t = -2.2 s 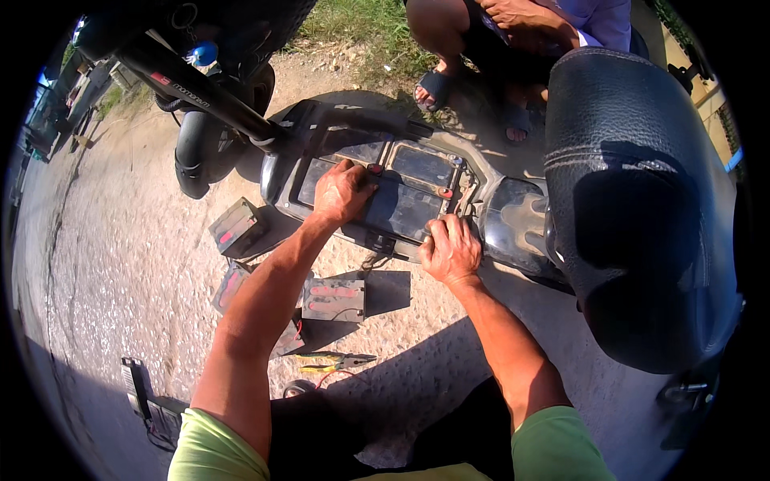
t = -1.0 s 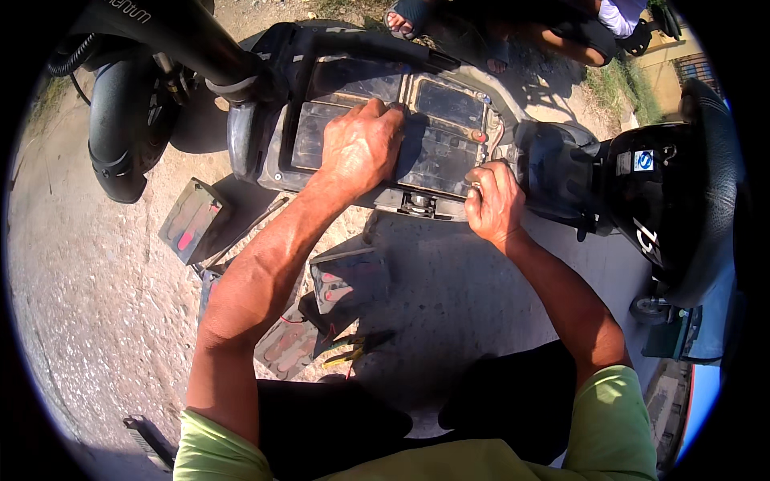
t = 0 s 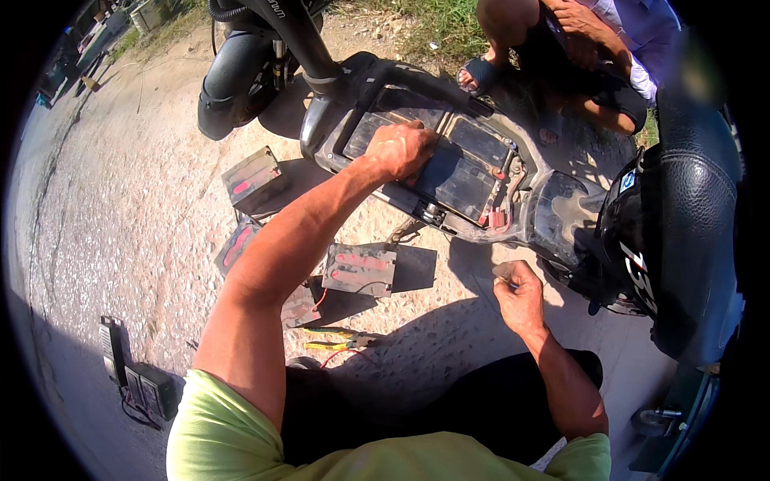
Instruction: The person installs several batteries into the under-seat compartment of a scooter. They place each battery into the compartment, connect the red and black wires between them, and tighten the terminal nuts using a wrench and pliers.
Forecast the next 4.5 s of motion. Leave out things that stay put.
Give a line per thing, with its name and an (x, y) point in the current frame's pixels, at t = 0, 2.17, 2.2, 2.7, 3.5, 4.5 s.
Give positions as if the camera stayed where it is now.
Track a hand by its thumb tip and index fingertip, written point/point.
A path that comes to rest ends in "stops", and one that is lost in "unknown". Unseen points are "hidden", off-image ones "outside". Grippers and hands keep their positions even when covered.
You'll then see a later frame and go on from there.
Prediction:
left hand: (431, 154)/(435, 140) (413, 179)/(408, 169) (413, 179)/(408, 169) (415, 181)/(406, 172) (416, 178)/(405, 169) (418, 179)/(412, 170)
right hand: (497, 280)/(495, 273) (452, 333)/(451, 325) stops

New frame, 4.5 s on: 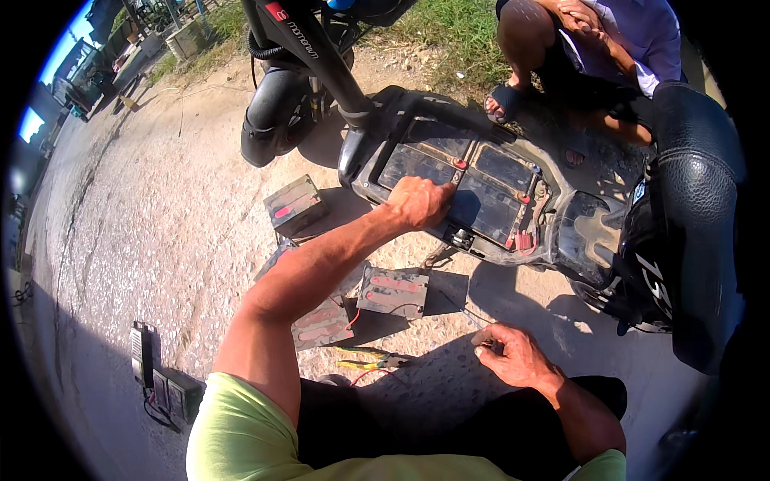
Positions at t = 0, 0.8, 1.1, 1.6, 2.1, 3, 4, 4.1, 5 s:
left hand: (446, 203)/(441, 196) (453, 182)/(442, 180) (445, 135)/(446, 149) (459, 163)/(458, 153) (465, 158)/(455, 155) (465, 164)/(453, 157) (466, 122)/(458, 130) (466, 126)/(457, 124) (470, 135)/(462, 129)
right hand: (478, 352)/(477, 342) (483, 353)/(483, 342) (482, 353)/(483, 342) (485, 362)/(488, 347) (492, 361)/(495, 347) (489, 362)/(490, 349) (490, 370)/(493, 355) stops

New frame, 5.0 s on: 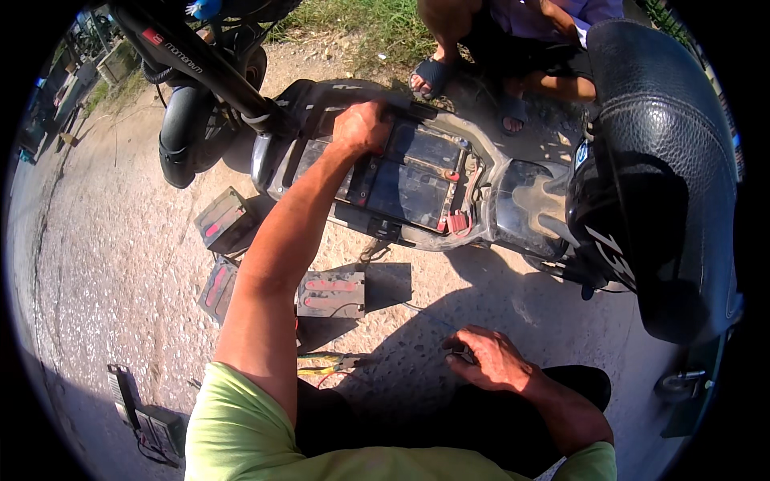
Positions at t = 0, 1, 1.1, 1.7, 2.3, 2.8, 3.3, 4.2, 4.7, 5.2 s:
yellow-handled pliers: (330, 363) (330, 363) (330, 363) (330, 363) (330, 363) (330, 363) (330, 363) (330, 363) (349, 359) (346, 367)
left hand: (391, 118)/(383, 113) (396, 118)/(385, 115) (390, 112)/(379, 111) (444, 173)/(441, 171) (452, 197)/(454, 186) (446, 201)/(447, 189) (462, 243)/(457, 238) (381, 320)/(389, 310) (330, 375)/(335, 355) (340, 380)/(342, 365)
right hand: (451, 363)/(451, 345) (452, 363)/(451, 347) (452, 363)/(450, 347) (445, 363)/(444, 347) (442, 360)/(444, 347) (443, 360)/(444, 347) (444, 361)/(444, 344) (429, 359)/(433, 342) (419, 370)/(419, 358) (418, 358)/(414, 346)

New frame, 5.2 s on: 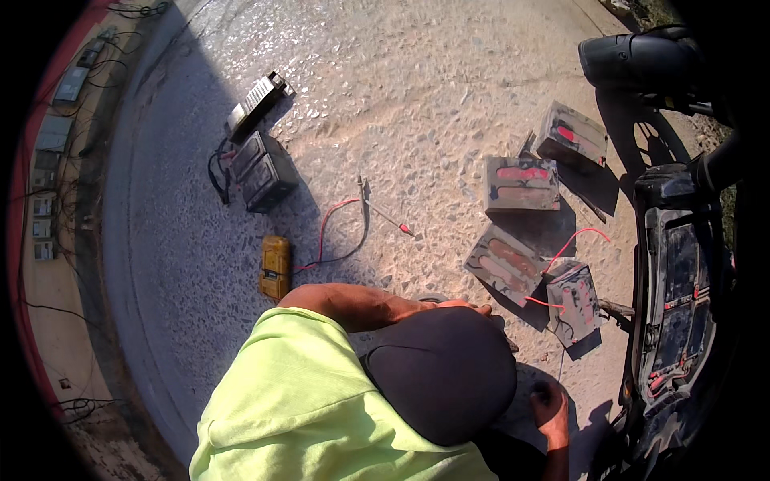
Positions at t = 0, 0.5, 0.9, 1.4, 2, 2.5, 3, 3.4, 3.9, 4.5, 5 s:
metal T-handle wrench: (563, 184) (563, 184) (563, 184) (538, 166) (510, 122) hidden (711, 354) (708, 354) (684, 399) (704, 374) (707, 374)
yellow-handled pliers: (495, 339) (486, 342) (481, 325) stops
left hand: (468, 333)/(482, 325) (456, 346)/(478, 328) (481, 265)/(481, 257) (479, 135)/(473, 127) (474, 88)/(474, 88) unknown
right hand: (531, 397)/(538, 385) (535, 395)/(542, 382) (536, 397)/(545, 386) (544, 388)/(550, 378) (626, 401)/(639, 387) (651, 382)/(659, 382) (638, 384)/(664, 377) stops

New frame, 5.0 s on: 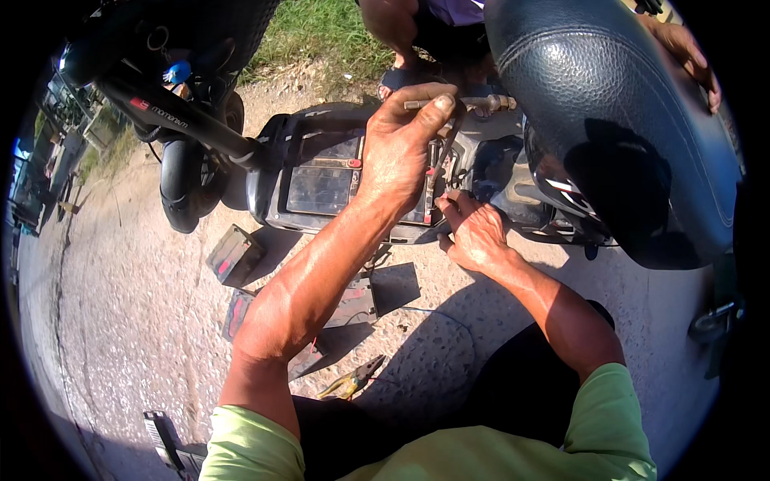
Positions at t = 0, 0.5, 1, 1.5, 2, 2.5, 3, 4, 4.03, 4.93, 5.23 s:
metal T-handle wrench: (450, 127) (441, 129) (430, 117) (427, 146) (436, 158) (420, 149) (424, 161) (431, 187) (433, 187) (418, 165) (394, 140)
left hand: (446, 104)/(448, 95) (467, 124)/(452, 93) (425, 105)/(453, 75) (425, 153)/(453, 124) (431, 159)/(463, 144) (419, 143)/(441, 122) (413, 162)/(429, 139) (470, 164)/(450, 197) (458, 153)/(447, 189) (438, 186)/(426, 179) (421, 152)/(404, 152)

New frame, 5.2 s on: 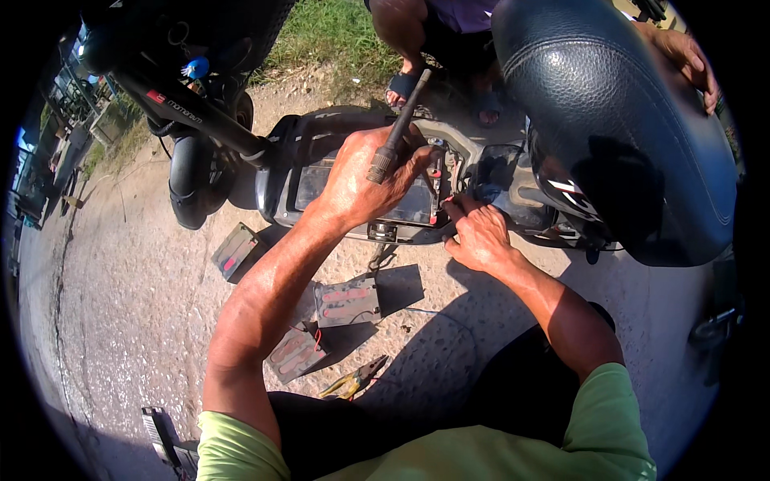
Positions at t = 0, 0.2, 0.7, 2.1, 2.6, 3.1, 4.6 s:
metal T-handle wrench: (405, 142) (403, 129) (413, 119) (436, 118) (435, 117) (440, 107) (430, 85)
left hand: (431, 154)/(415, 153) (426, 139)/(411, 136) (431, 129)/(417, 128) (447, 134)/(430, 129) (438, 135)/(425, 128) (447, 127)/(428, 125) (446, 109)/(431, 106)

